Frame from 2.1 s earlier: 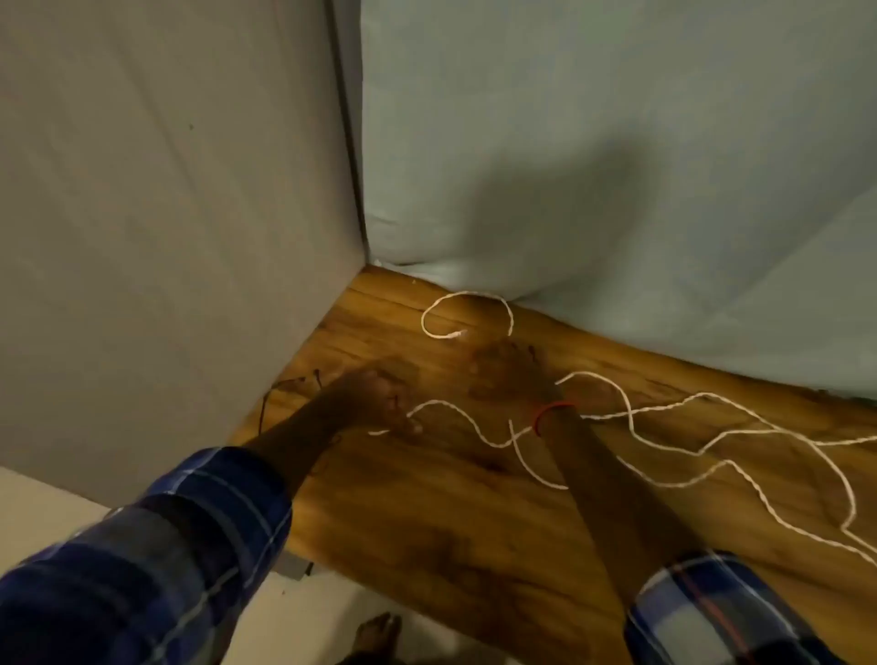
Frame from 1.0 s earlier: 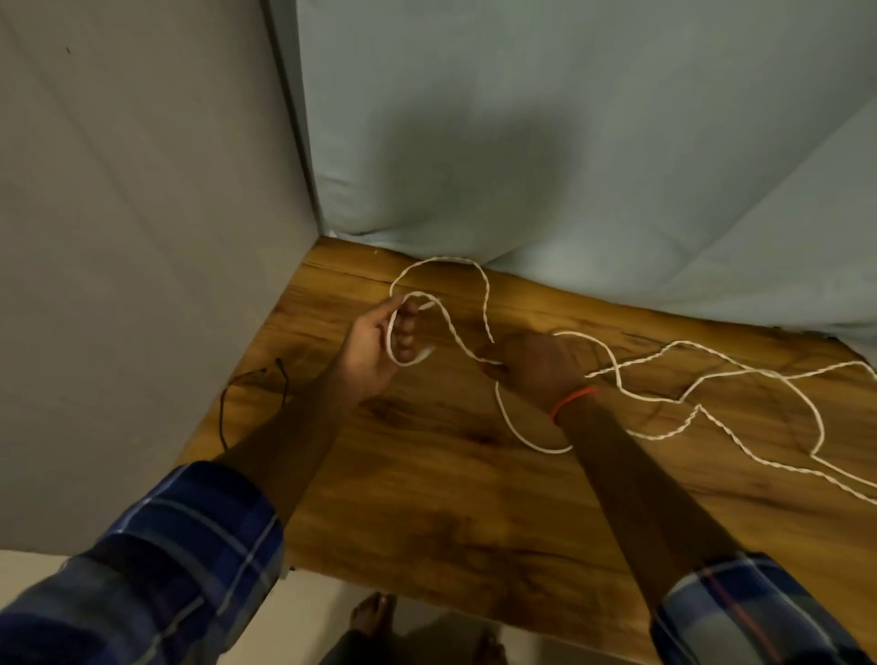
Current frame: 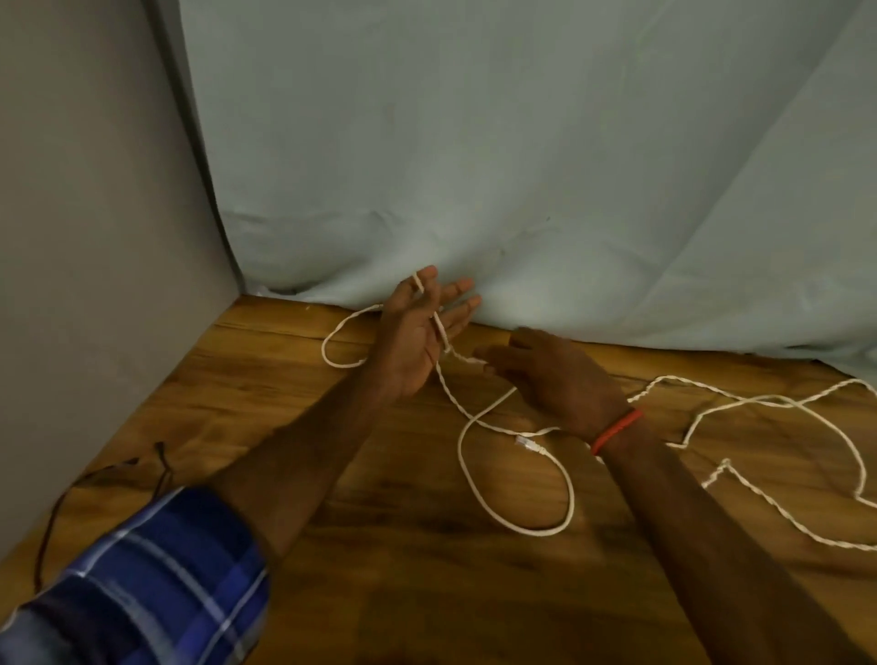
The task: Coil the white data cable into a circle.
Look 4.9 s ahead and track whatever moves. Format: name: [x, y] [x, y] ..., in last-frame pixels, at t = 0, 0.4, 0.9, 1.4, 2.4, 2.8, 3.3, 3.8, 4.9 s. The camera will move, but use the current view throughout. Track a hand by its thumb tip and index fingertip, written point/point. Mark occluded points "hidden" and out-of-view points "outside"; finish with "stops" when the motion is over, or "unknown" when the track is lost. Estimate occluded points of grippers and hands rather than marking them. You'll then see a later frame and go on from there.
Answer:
white data cable: [713, 476] [717, 494] [739, 602] outside [599, 524] [537, 371] [583, 531] [640, 607] [487, 602]
left hand: [434, 286]/[442, 274] [463, 307]/[464, 311] [427, 350]/[469, 369] [598, 581]/[546, 592] [505, 372]/[507, 461] [524, 314]/[569, 342] [584, 504]/[587, 523] outside [491, 457]/[528, 440]
right hand: [495, 371]/[479, 354] [482, 374]/[461, 361] [459, 442]/[444, 415] [575, 625]/[625, 582] [640, 603]/[635, 533] [550, 431]/[550, 421] [570, 594]/[580, 547] outside outside

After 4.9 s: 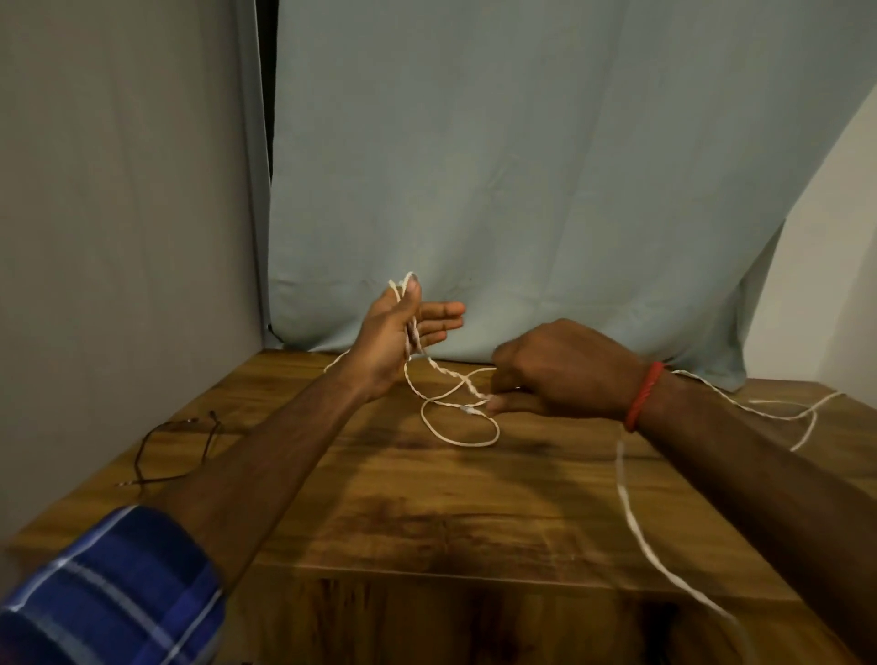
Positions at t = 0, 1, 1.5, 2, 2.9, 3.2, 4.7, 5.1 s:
white data cable: [414, 329] [435, 325] [395, 313] [429, 306] [441, 340] [433, 324] [442, 295] [434, 322]
left hand: [413, 281]/[431, 289] [413, 296]/[409, 308] [367, 284]/[381, 292] [410, 278]/[443, 293] [403, 288]/[403, 325] [393, 282]/[400, 313] [400, 276]/[409, 298] [418, 314]/[420, 303]
right hand: [480, 405]/[500, 393] [520, 351]/[525, 335] [547, 387]/[529, 366] [452, 341]/[438, 338] [552, 283]/[547, 275] [521, 330]/[537, 330] [480, 333]/[483, 310] [449, 353]/[448, 341]

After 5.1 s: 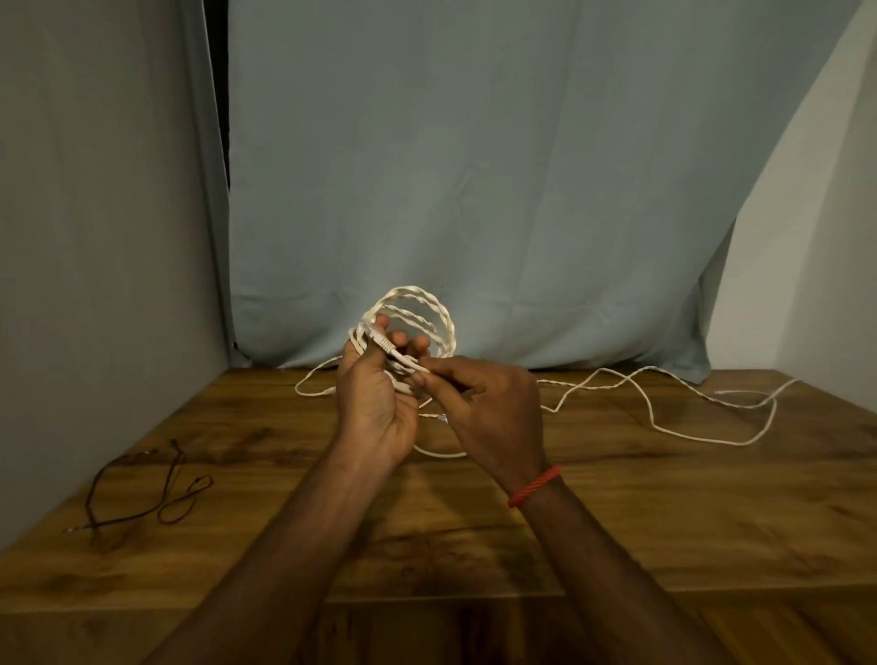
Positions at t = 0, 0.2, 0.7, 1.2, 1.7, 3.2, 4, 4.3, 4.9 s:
white data cable: [406, 336] [407, 346] [424, 370] [418, 413] [410, 433] [416, 451] [348, 469] [320, 479] [201, 486]
left hand: [389, 328]/[390, 317] [342, 326]/[391, 333] [382, 330]/[405, 355] [355, 327]/[406, 391] [346, 347]/[393, 407] [418, 399]/[424, 412] [338, 406]/[345, 429] [305, 420]/[320, 437] [158, 442]/[174, 458]
right hand: [422, 367]/[421, 355] [412, 378]/[421, 373] [452, 336]/[477, 273] [433, 363]/[428, 384] [423, 371]/[417, 400] [440, 399]/[428, 394] [370, 411]/[361, 404] [332, 420]/[324, 418] [268, 425]/[262, 435]

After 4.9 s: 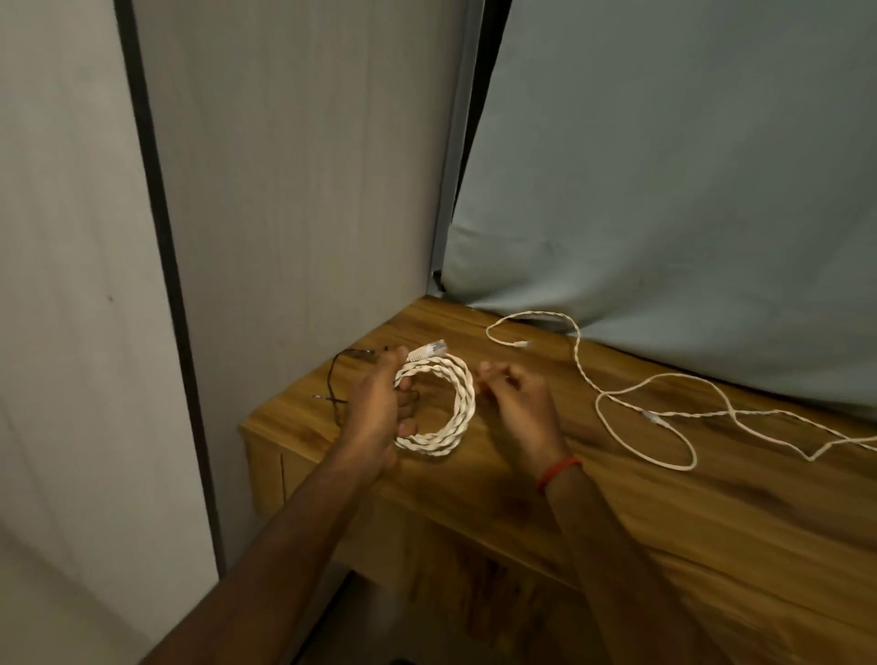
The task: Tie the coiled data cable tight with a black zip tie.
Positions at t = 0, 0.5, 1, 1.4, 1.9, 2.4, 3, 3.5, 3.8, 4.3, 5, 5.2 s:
white data cable: [432, 403] [381, 386] [381, 392] [416, 391] [502, 386] [566, 401] [578, 425] [585, 438] [598, 448] [621, 451] [641, 443] [631, 441]
black zip tie: hidden hidden hidden [472, 310] [507, 384] [570, 393] [586, 416] [649, 419] [672, 424] [678, 463] [686, 466] [677, 469]
left hand: [404, 351]/[417, 370] [354, 341]/[373, 363] [349, 345]/[365, 364] [378, 342]/[402, 360] [461, 340]/[482, 343] [517, 366]/[532, 368] [544, 376]/[558, 382] [558, 377]/[566, 389] [577, 383]/[583, 397] [618, 393]/[622, 406] [665, 419]/[650, 415] [658, 417]/[643, 418]

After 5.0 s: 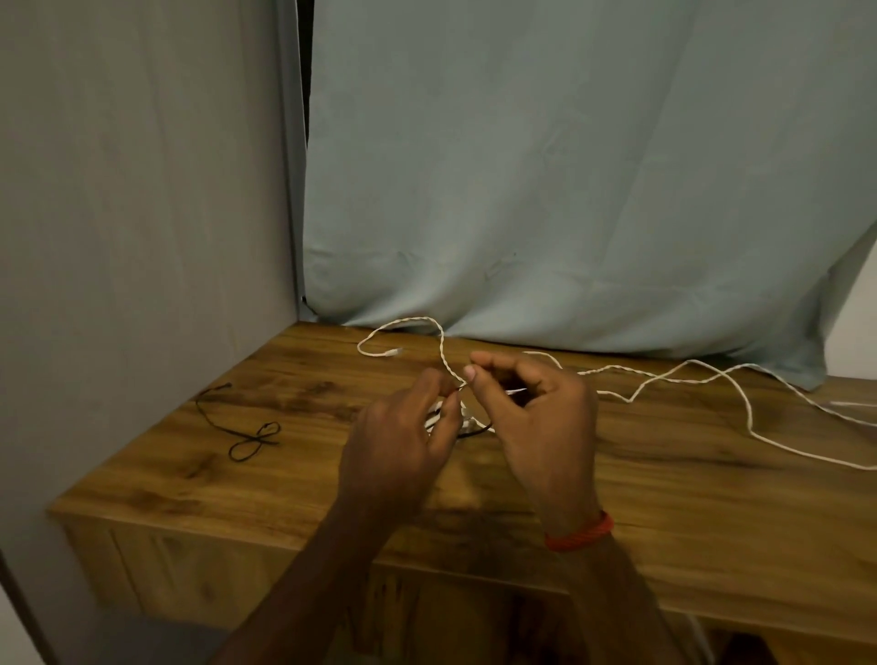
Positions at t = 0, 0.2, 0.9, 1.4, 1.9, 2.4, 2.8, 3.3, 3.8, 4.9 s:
white data cable: [447, 422] [439, 422] [439, 428] [443, 451] [462, 477] [468, 486] [463, 490] [472, 506] [495, 522] [451, 452]
black zip tie: [477, 433] [472, 437] [467, 447] [470, 450] [477, 398] [471, 436] [464, 417] [520, 383] [525, 411] [441, 447]
left hand: [459, 396]/[454, 395] [456, 396]/[448, 399] [452, 404]/[443, 410] [451, 401]/[452, 406] [450, 407]/[468, 412] [445, 391]/[476, 390] [464, 418]/[470, 418] [469, 438]/[488, 448] [487, 451]/[473, 485] [432, 395]/[429, 436]
right hand: [473, 368]/[475, 351] [471, 379]/[475, 362] [460, 393]/[461, 381] [465, 385]/[458, 383] [508, 353]/[503, 366] [472, 382]/[476, 396] [486, 366]/[482, 380] [601, 282]/[581, 297] [587, 275]/[583, 292] [446, 458]/[462, 446]

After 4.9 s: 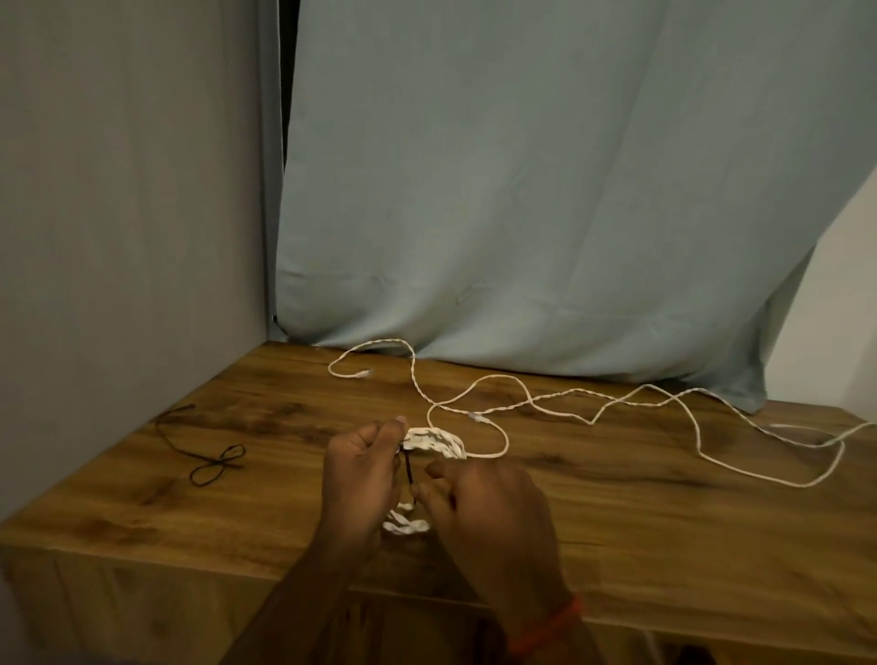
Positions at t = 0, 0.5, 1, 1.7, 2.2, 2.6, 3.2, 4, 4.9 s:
white data cable: [418, 474] [424, 478] [433, 481] [428, 490] [426, 496] [432, 489] [422, 467] [439, 415] [453, 384]
black zip tie: [408, 469] [417, 471] [437, 479] [449, 462] [405, 411] [407, 423] [414, 450] [433, 399] [448, 364]
left hand: [401, 417]/[397, 458] [409, 423]/[401, 467] [433, 430]/[426, 457] [445, 467]/[434, 462] [425, 445]/[409, 479] [426, 436]/[417, 471] [405, 411]/[401, 442] [432, 369]/[433, 396] [445, 344]/[454, 359]
right hand: [413, 480]/[429, 468] [426, 501]/[435, 522] [439, 488]/[441, 521] [450, 446]/[436, 471] [448, 512]/[441, 483] [425, 518]/[417, 475] [426, 485]/[431, 456] [429, 414]/[426, 413] [461, 366]/[453, 356]

